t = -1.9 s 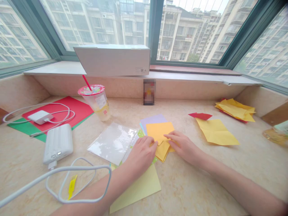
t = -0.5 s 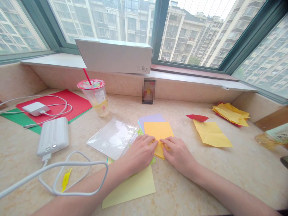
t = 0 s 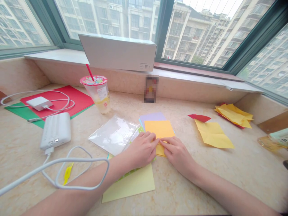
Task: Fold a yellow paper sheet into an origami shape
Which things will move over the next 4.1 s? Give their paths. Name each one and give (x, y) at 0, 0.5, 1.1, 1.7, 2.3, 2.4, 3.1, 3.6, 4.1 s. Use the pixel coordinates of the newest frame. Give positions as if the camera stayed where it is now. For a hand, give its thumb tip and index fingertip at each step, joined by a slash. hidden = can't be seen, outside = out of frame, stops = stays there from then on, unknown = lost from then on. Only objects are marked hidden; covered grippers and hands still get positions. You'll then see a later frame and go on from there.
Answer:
left hand: (155, 148)/(158, 146) (156, 149)/(158, 146) (156, 150)/(159, 144) (151, 139)/(151, 144) (152, 144)/(157, 142) (151, 143)/(156, 141) (158, 161)/(159, 151) (156, 147)/(158, 147) (152, 144)/(151, 149)
right hand: (165, 146)/(158, 144) (166, 155)/(157, 147) (169, 149)/(166, 145) (164, 147)/(159, 147) (166, 151)/(160, 149) (168, 152)/(161, 150) (164, 150)/(163, 154) (169, 146)/(164, 146) (160, 151)/(156, 147)

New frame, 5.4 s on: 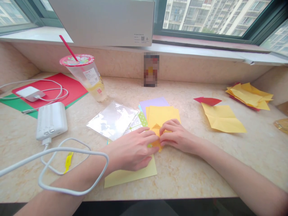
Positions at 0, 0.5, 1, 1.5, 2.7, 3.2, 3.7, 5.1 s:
left hand: (153, 156)/(158, 152) (152, 156)/(157, 155) (153, 156)/(160, 154) (152, 152)/(159, 151) (153, 136)/(151, 137) (155, 132)/(155, 134) (154, 131)/(155, 126) (159, 130)/(158, 137)
right hand: (161, 142)/(161, 144) (158, 141)/(161, 143) (160, 139)/(159, 131) (161, 137)/(159, 131) (160, 139)/(159, 136) (163, 142)/(159, 145) (168, 150)/(159, 154) (166, 127)/(165, 126)

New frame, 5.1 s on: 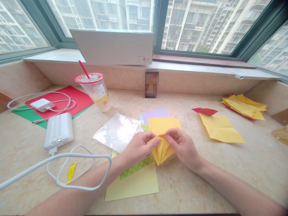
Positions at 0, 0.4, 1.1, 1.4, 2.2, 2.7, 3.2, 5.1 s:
folded yellow origami paper: (162, 148) (161, 149) (158, 143) (161, 142) (161, 133) (165, 137) (169, 145) (164, 144)
left hand: (160, 139)/(159, 146) (159, 139)/(157, 149) (160, 141)/(161, 137) (160, 142)/(164, 135) (158, 134)/(165, 127) (161, 141)/(163, 129) (163, 143)/(166, 143) (154, 150)/(160, 152)
right hand: (166, 136)/(166, 136) (167, 139)/(165, 139) (165, 142)/(160, 138) (171, 138)/(167, 139) (167, 140)/(164, 130) (168, 136)/(161, 131) (168, 134)/(162, 138) (167, 138)/(165, 138)

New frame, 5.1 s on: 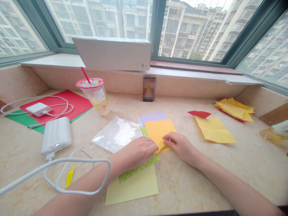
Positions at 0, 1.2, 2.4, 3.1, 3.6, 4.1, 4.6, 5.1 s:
folded yellow origami paper: (162, 146) (161, 143) (165, 150) (166, 148) (168, 151) (168, 151) (172, 151) (170, 149)
left hand: (154, 152)/(159, 154) (160, 164)/(161, 161) (156, 149)/(155, 154) (156, 146)/(158, 147) (162, 153)/(161, 156) (163, 156)/(163, 158) (168, 163)/(173, 164) (170, 168)/(175, 167)
right hand: (166, 141)/(163, 141) (166, 140)/(159, 140) (168, 144)/(161, 146) (170, 140)/(168, 137) (170, 143)/(165, 141) (170, 158)/(170, 160) (178, 155)/(170, 152) (174, 151)/(165, 144)

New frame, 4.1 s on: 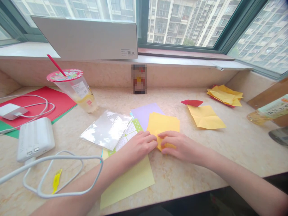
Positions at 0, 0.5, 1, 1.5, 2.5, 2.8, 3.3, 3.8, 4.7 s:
folded yellow origami paper: (160, 143) (165, 143) (163, 141) (164, 142) (167, 141) (162, 144) (157, 141) stops
left hand: (156, 148)/(156, 150) (160, 155)/(166, 155) (163, 159)/(168, 158) (165, 160)/(173, 158) (158, 157)/(169, 155) (156, 152)/(165, 147) (157, 148)/(153, 146) (155, 138)/(153, 142) (151, 141)/(155, 140)
right hand: (163, 149)/(163, 151) (171, 146)/(163, 144) (167, 142)/(157, 136) (165, 142)/(155, 134) (166, 143)/(161, 143) (162, 156)/(161, 145) (161, 144)/(159, 146) (163, 139)/(162, 139) (164, 147)/(160, 148)

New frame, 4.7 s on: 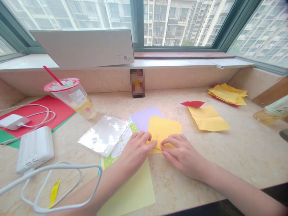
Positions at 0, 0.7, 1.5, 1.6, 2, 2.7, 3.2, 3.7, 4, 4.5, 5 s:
folded yellow origami paper: (158, 146) (160, 150) (161, 152) (160, 152) (160, 153) (159, 153) (158, 153) stops
left hand: (151, 147)/(155, 146) (151, 158)/(159, 153) (157, 161)/(161, 155) (158, 160)/(160, 155) (156, 156)/(158, 155) (155, 182)/(161, 165) (155, 187)/(161, 168) (159, 192)/(163, 163) (158, 192)/(164, 161) (161, 199)/(163, 159) (160, 195)/(162, 161)
right hand: (165, 153)/(160, 154) (159, 139)/(155, 137) (160, 147)/(156, 144) (161, 150)/(159, 146) (161, 146)/(161, 148) (161, 145)/(160, 148) (161, 144)/(160, 148) (161, 144)/(158, 147) (160, 145)/(157, 145) (158, 142)/(155, 136) (156, 140)/(155, 140)

